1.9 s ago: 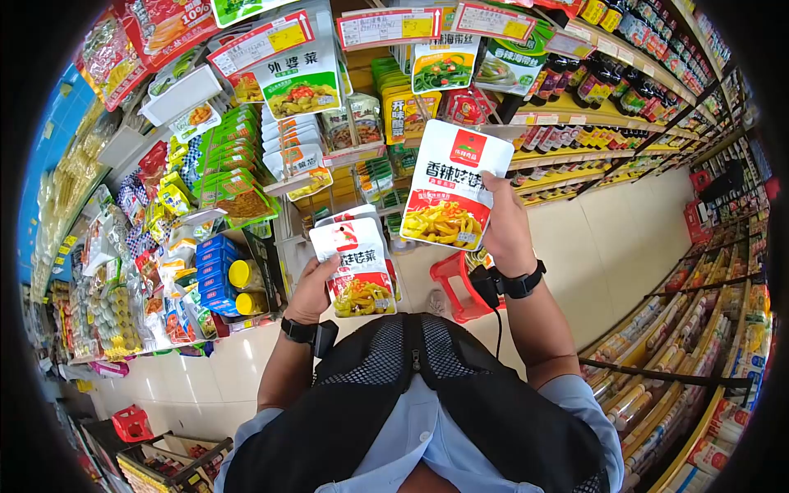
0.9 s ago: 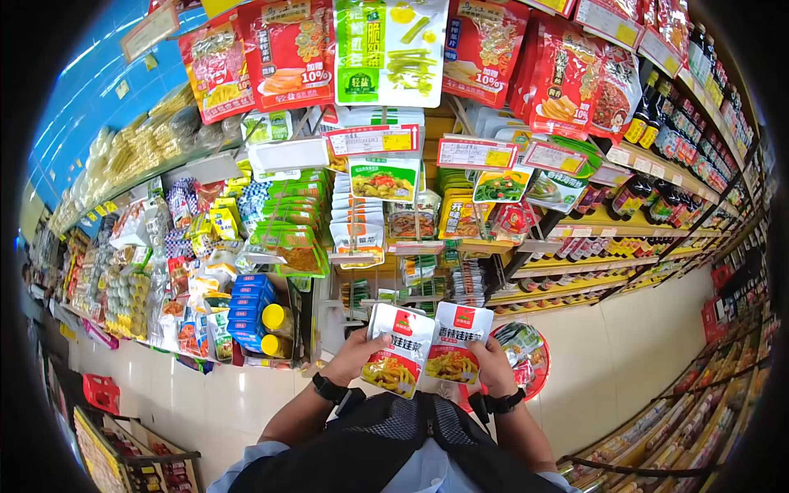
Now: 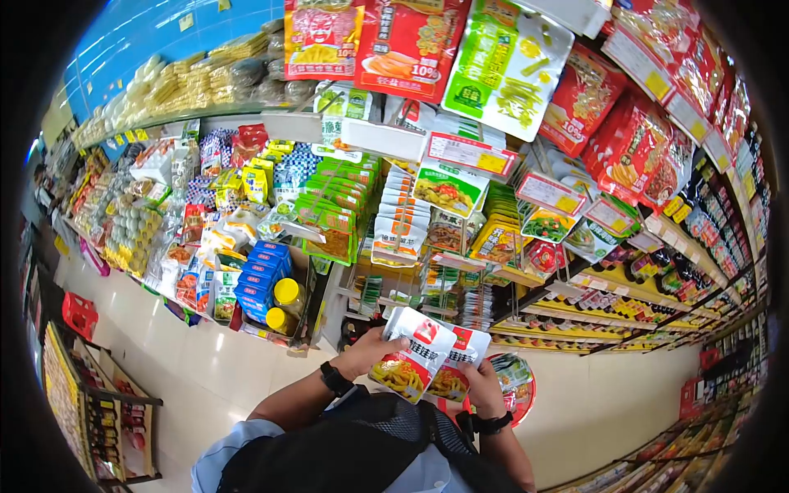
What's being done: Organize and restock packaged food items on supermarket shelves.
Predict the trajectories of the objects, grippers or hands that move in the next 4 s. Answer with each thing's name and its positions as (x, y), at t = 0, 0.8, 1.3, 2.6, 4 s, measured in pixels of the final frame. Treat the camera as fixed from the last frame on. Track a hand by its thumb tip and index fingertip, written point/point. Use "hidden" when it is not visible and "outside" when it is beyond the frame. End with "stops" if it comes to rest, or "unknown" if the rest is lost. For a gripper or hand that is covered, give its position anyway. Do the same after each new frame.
white and red baby cabbage pouch: (460, 364) (468, 355) (474, 350) (488, 384) (481, 373)
white and red baby cabbage pouch: (411, 355) (417, 346) (380, 317) (391, 198) (390, 211)
white and red baby cabbage pouch: hidden hidden (465, 350) (480, 384) (476, 371)
left hand: (407, 341)/(413, 337) (397, 323)/(405, 332) (348, 292)/(373, 292) (379, 153)/(390, 145) (384, 165)/(397, 170)
right hand: (461, 364)/(456, 356) (424, 350)/(424, 328) (475, 351)/(476, 334) (490, 387)/(493, 375) (489, 373)/(492, 364)

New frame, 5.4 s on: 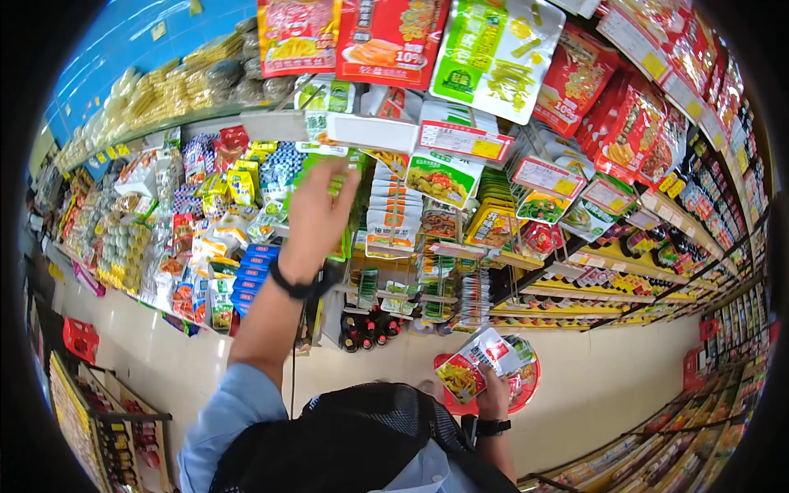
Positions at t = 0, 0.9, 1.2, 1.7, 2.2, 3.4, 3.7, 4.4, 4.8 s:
white and red baby cabbage pouch: (481, 366) (456, 354) (466, 360) (473, 368) (472, 375) (471, 369) (471, 365) (465, 368) (425, 363)
white and red baby cabbage pouch: (475, 365) (412, 344) (383, 325) (383, 272) (379, 248) (375, 183) (373, 186) (394, 156) (394, 156)
left hand: (355, 176)/(343, 167) (412, 343)/(414, 330) (381, 320)/(387, 306) (371, 251)/(382, 240) (364, 230)/(376, 217) (361, 141)/(369, 129) (361, 146)/(369, 136) (416, 302)/(410, 286) (424, 349)/(426, 342)
right hand: (484, 370)/(486, 358) (458, 356)/(458, 342) (484, 359)/(484, 349) (485, 378)/(487, 368) (487, 373)/(485, 366) (491, 366)/(487, 359) (483, 369)/(487, 358) (485, 366)/(481, 358) (453, 357)/(447, 356)

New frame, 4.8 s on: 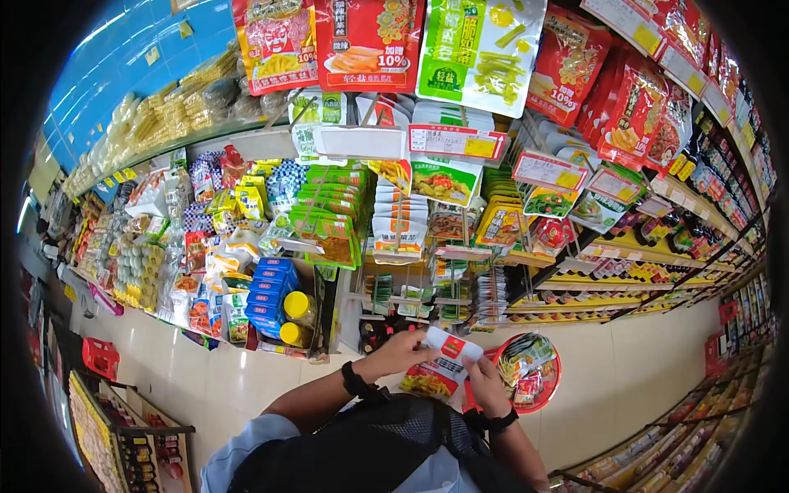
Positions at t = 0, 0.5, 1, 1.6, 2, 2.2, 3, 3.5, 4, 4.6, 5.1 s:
white and red baby cabbage pouch: (440, 367) (402, 286) (384, 255) (392, 196) (383, 191) (377, 193) (383, 157) stops
left hand: (437, 354)/(439, 347) (385, 262)/(390, 246) (362, 222)/(372, 213) (366, 154)/(376, 142) (351, 153)/(361, 141) (347, 153)/(356, 143) (363, 154)/(340, 142) (361, 392)/(352, 388) (354, 393)/(350, 397) (405, 392)/(399, 393) (443, 398)/(435, 398)
right hand: (467, 360)/(461, 359) (503, 370)/(489, 372) (510, 381)/(497, 383) (510, 385)/(498, 389) (510, 383)/(498, 386) (508, 379)/(497, 384) (504, 371)/(494, 376) (482, 417)/(482, 422) (488, 424)/(487, 431) (526, 400)/(536, 398) (530, 384)/(545, 378)

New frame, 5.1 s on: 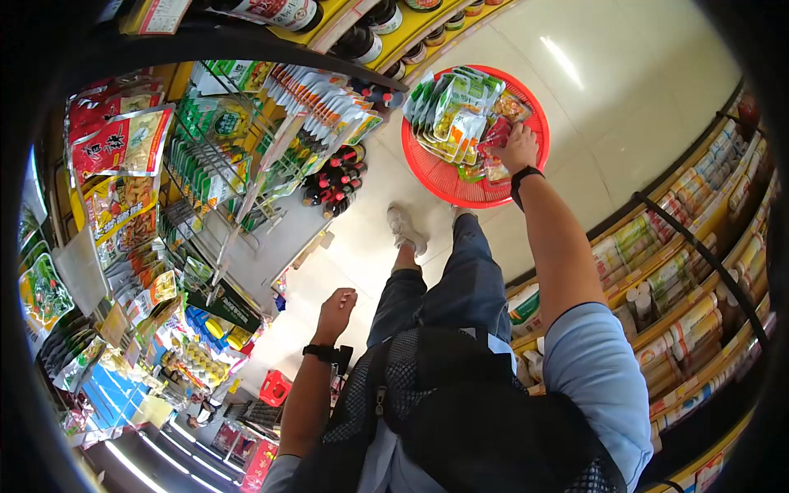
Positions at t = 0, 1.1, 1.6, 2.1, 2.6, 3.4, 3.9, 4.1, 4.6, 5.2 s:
small red snack packet: (498, 143) (502, 184) (261, 357) (238, 361) (171, 268) (153, 210) (134, 169) (109, 154) stops
small red snack packet: (498, 143) (484, 214) (207, 474) (204, 440) (218, 413) (200, 398) (194, 402) (171, 424) (171, 468) (113, 469)
small red snack packet: (498, 143) (504, 181) (263, 360) (249, 356) (257, 350) (250, 341) (246, 340) (229, 345) (238, 346) (252, 349)
left hand: (354, 296)/(353, 293) (338, 279)/(337, 274) (245, 365)/(251, 334) (234, 351)/(235, 335) (245, 344)/(246, 326) (240, 333)/(245, 317) (237, 335)/(238, 315) (216, 340)/(214, 322) (222, 337)/(220, 317) (240, 342)/(242, 325)
right hand: (493, 153)/(516, 127) (501, 179)/(504, 163) (250, 349)/(248, 321) (230, 355)/(230, 349) (138, 246)/(142, 243) (138, 188)/(131, 188) (125, 154)/(125, 155) (143, 189)/(156, 162) (243, 330)/(235, 316) (141, 246)/(140, 244)

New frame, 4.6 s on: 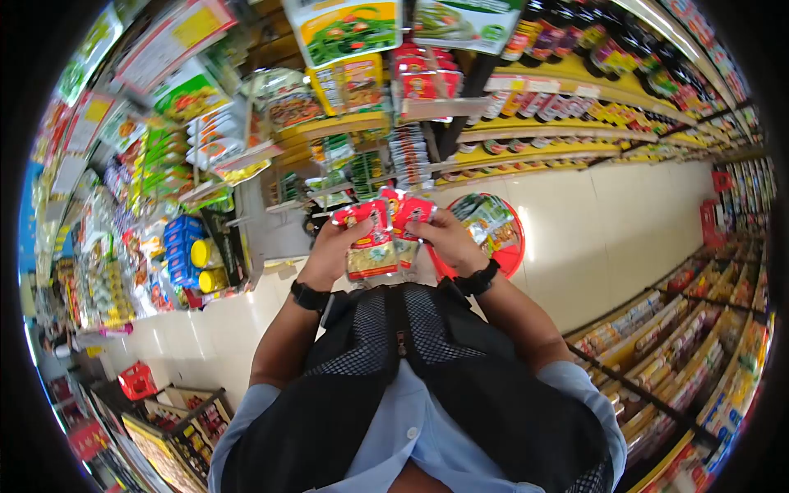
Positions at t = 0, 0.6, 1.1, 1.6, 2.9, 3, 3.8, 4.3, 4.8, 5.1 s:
small red snack packet: (409, 224) (404, 137) (385, 114) (418, 72) (418, 72) (418, 72) (418, 72) (418, 72) hidden hidden
small red snack packet: (367, 240) (347, 259) (333, 265) (351, 247) (437, 140) (438, 139) (439, 138) (436, 133) (429, 107) (432, 106)
left hand: (369, 223)/(374, 212) (351, 245)/(354, 236) (335, 249)/(339, 243) (351, 238)/(357, 227) (422, 122)/(429, 111) (424, 121)/(430, 111) (425, 119)/(433, 110) (430, 104)/(436, 103) (413, 120)/(399, 112) (414, 114)/(405, 108)
right hand: (409, 225)/(401, 217) (448, 138)/(442, 136) (451, 121)/(445, 117) (443, 200)/(451, 195) (458, 260)/(462, 253) (457, 260)/(461, 254) (457, 260)/(463, 255) (458, 259)/(462, 255) (458, 261)/(464, 258) (461, 267)/(468, 265)

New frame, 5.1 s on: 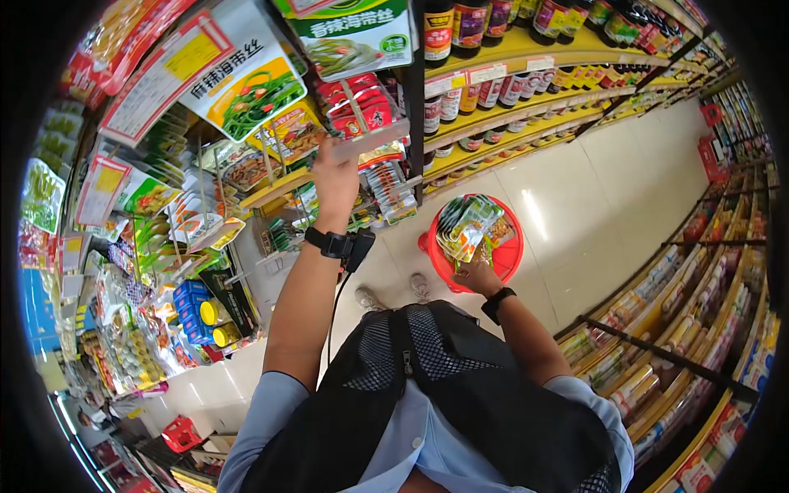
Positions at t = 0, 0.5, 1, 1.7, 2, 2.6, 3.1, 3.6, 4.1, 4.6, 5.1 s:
stack of white and green vegetable pouches: (467, 224) (467, 224) (467, 224) (466, 223) (464, 228) (435, 269) (417, 259) (392, 256) (350, 271) (327, 302) (300, 311)
white and green vegetable pouch: hidden hidden hidden hidden hidden (444, 263) (399, 275) (386, 321) (353, 334) (323, 343) (282, 318)
left hand: (353, 148)/(344, 144) (383, 284)/(377, 270) (357, 323)/(352, 323) (342, 343)/(339, 345) (347, 333)/(343, 335) (428, 300)/(428, 235) (391, 257)/(416, 248) (365, 291)/(390, 284) (325, 311)/(344, 304) (303, 344)/(315, 319) (260, 341)/(271, 315)
right hand: (454, 279)/(462, 274) (478, 303)/(482, 309) (461, 237)/(476, 237) (456, 213)/(467, 221) (460, 220)/(462, 222) (449, 257)/(443, 252) (420, 249)/(410, 248) (391, 315)/(394, 277) (351, 335)/(372, 283) (320, 348)/(339, 303) (289, 320)/(283, 301)

